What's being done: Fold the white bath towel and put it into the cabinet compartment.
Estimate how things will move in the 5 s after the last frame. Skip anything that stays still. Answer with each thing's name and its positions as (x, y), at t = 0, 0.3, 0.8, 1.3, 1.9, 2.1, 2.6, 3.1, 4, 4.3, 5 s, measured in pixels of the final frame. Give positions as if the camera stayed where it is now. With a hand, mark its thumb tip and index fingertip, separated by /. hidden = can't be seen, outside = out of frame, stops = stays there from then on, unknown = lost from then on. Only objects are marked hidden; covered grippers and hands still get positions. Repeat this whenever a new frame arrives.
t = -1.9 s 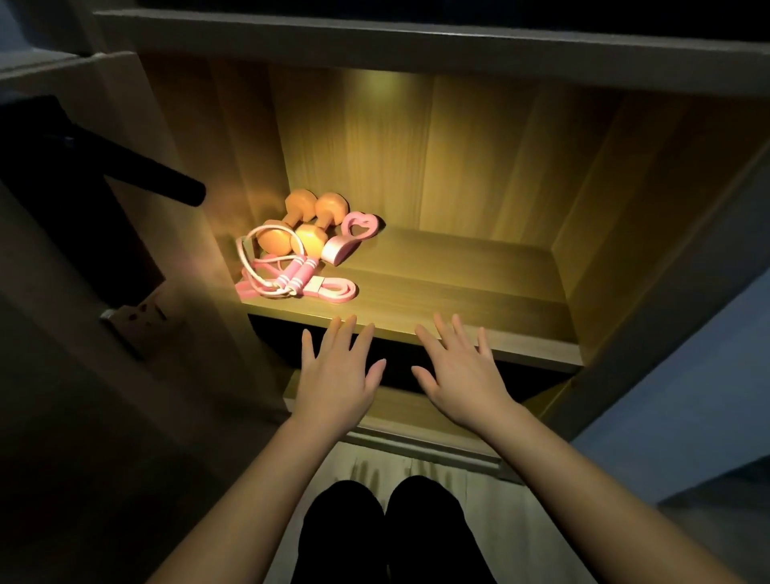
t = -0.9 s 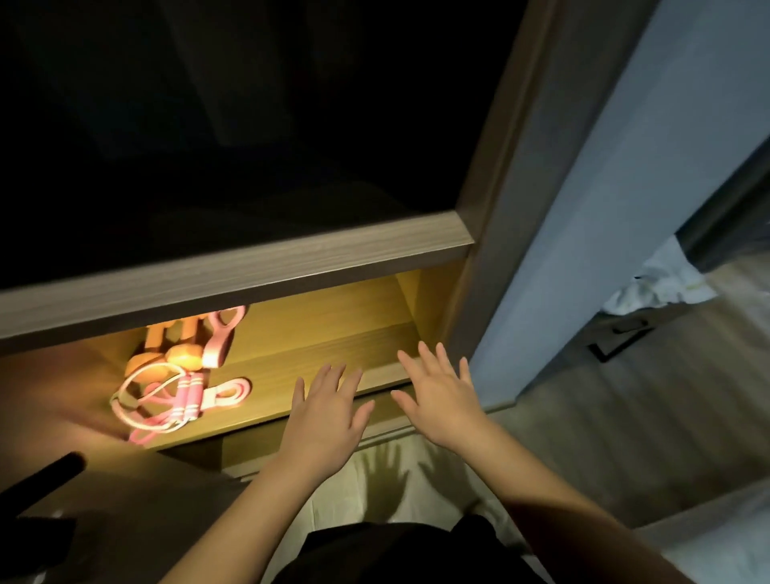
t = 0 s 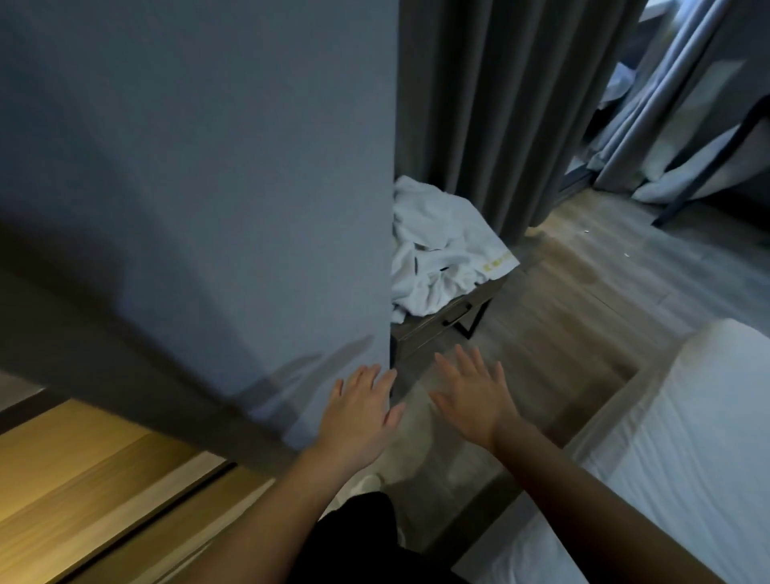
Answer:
white bath towel with gold lettering: (455, 235) (455, 235) (455, 235) (455, 235) (455, 224) (452, 224) (470, 195) (503, 140) outside (681, 3) (697, 105)
left hand: (401, 396)/(393, 363) (454, 318)/(443, 294) (470, 224)/(456, 213) (456, 208)/(433, 201) (436, 233)/(423, 223) (432, 228)/(424, 217) (448, 176)/(443, 175) (495, 109)/(462, 92) outside outside (670, 45)/(639, 52)
right hand: (430, 385)/(438, 346) (473, 322)/(480, 291) (507, 232)/(509, 212) (501, 202)/(490, 184) (442, 211)/(418, 179) (432, 215)/(401, 192) (452, 173)/(448, 168) (492, 105)/(485, 105) outside outside outside/(624, 2)

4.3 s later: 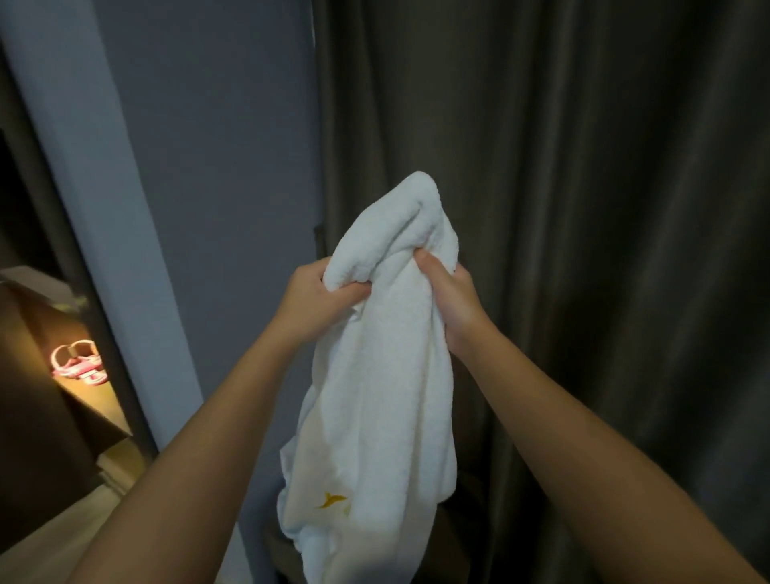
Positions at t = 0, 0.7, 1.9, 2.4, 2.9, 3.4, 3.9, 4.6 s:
white bath towel with gold lettering: (379, 385) (161, 449) outside outside outside outside outside outside
left hand: (366, 291)/(351, 291) (145, 353)/(146, 344) outside outside outside outside outside outside
right hand: (415, 248)/(411, 245) (197, 312)/(200, 313) (1, 352)/(1, 359) outside outside (6, 337)/(14, 341) outside outside

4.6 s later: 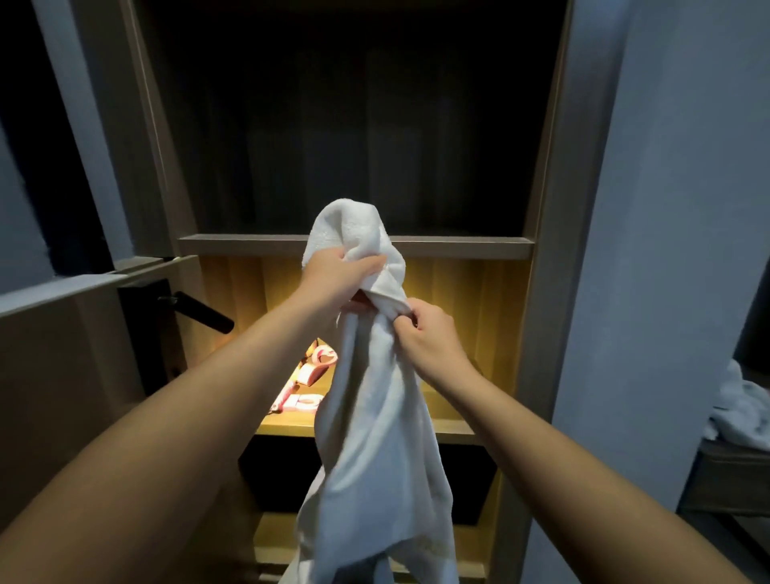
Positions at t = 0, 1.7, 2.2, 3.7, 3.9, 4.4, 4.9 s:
white bath towel with gold lettering: (373, 421) (427, 552) (419, 532) (421, 482) (417, 498) (425, 517) (425, 491)
left hand: (384, 249)/(371, 260) (376, 402)/(376, 418) (333, 387)/(324, 394) (340, 376)/(328, 357) (341, 354)/(339, 359) (391, 370)/(395, 371) (399, 329)/(399, 342)
right hand: (402, 318)/(394, 329) (458, 423)/(460, 446) (479, 442)/(483, 443) (541, 329)/(534, 330) (497, 341)/(492, 342) (438, 374)/(435, 389) (450, 363)/(455, 335)

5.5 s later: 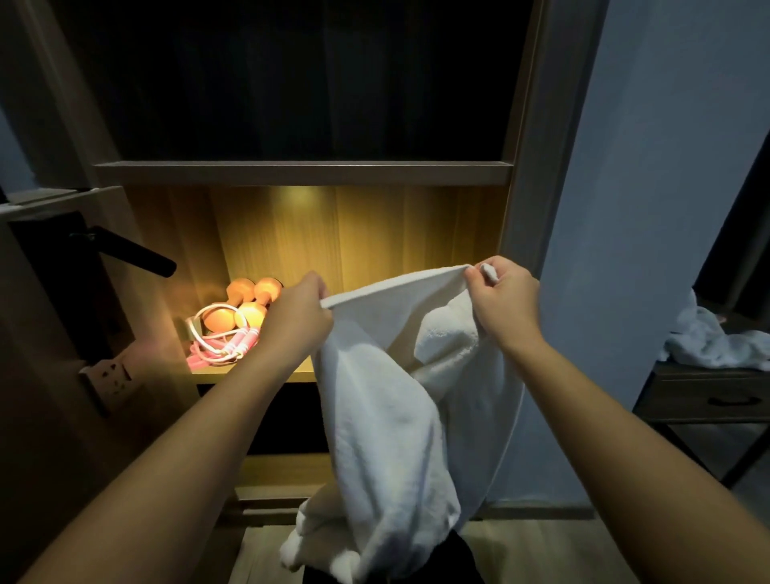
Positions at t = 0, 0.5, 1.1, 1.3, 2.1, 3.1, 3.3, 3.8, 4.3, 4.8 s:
white bath towel with gold lettering: (409, 421) (412, 420) (408, 410) (407, 423) (399, 420) (407, 409) (419, 398) (415, 393) (400, 404) (401, 392)
left hand: (321, 302)/(326, 298) (397, 265)/(382, 283) (362, 249)/(346, 274) (398, 261)/(382, 278) (391, 274)/(365, 289) (369, 284)/(352, 294) (346, 274)/(329, 286) (383, 206)/(380, 210) (384, 246)/(389, 247) (376, 227)/(383, 228)
right hand: (470, 263)/(467, 274) (411, 271)/(406, 277) (422, 263)/(421, 237) (394, 278)/(388, 278) (387, 291)/(383, 300) (400, 266)/(401, 275) (438, 243)/(435, 257) (447, 226)/(439, 229) (397, 256)/(394, 258) (387, 247)/(399, 257)

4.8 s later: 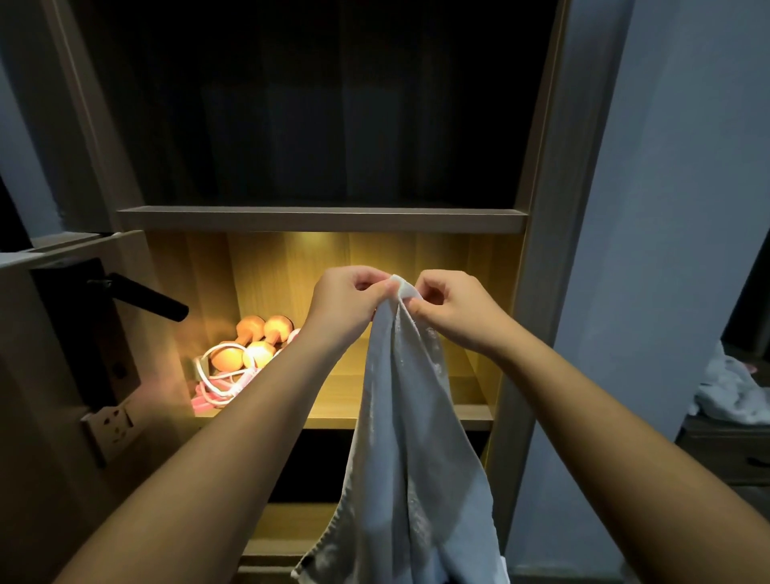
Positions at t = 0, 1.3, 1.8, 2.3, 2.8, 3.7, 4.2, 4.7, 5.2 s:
white bath towel with gold lettering: (415, 458) (439, 377) (471, 308) (445, 282) (411, 256) outside outside outside outside
left hand: (391, 279)/(397, 280) (440, 215)/(425, 221) (436, 167)/(427, 186) (418, 137)/(392, 166) outside/(371, 26) (425, 522)/(413, 542) (408, 578)/outside outside/(374, 561) (406, 571)/(410, 557)
right hand: (401, 299)/(413, 310) (434, 168)/(430, 179) (469, 60)/(460, 75) (533, 51)/(523, 72) outside/(522, 4) (497, 510)/(502, 534) (460, 579)/(471, 570) (459, 581)/outside (413, 581)/(413, 574)

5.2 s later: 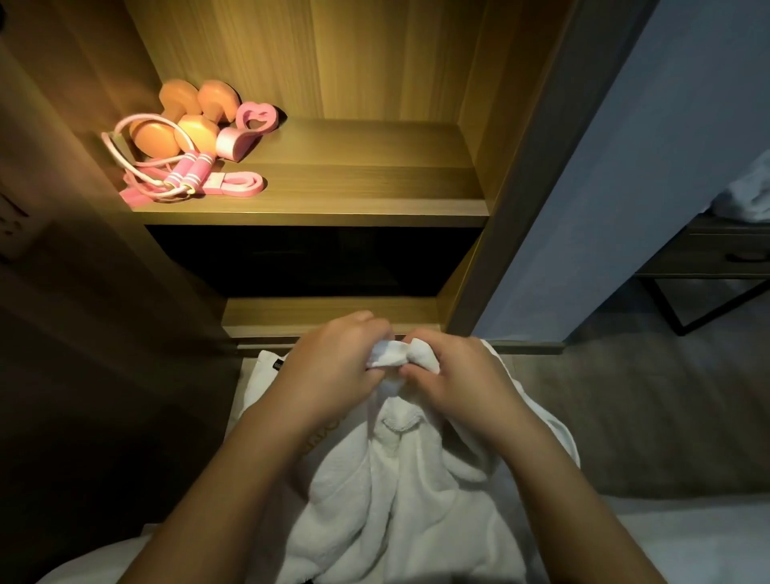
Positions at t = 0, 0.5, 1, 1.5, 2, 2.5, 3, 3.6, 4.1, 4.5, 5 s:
white bath towel with gold lettering: (403, 470) (380, 454) (377, 459) (398, 464) (383, 461) (366, 463) (386, 465) (376, 461) (376, 459) (381, 458) (388, 464)
left hand: (390, 356)/(394, 345) (331, 365)/(321, 348) (308, 372)/(293, 381) (360, 392)/(355, 390) (290, 395)/(264, 398) (227, 388)/(217, 386) (324, 376)/(309, 382) (266, 403)/(252, 381) (228, 389)/(238, 402) (255, 396)/(254, 398) (313, 411)/(313, 400)
right hand: (397, 365)/(398, 358) (439, 340)/(444, 346) (422, 337)/(423, 321) (360, 382)/(338, 347) (374, 386)/(366, 378) (374, 379)/(367, 366) (343, 384)/(361, 396) (366, 386)/(384, 403) (364, 388)/(379, 399) (366, 391)/(385, 407) (323, 402)/(316, 390)

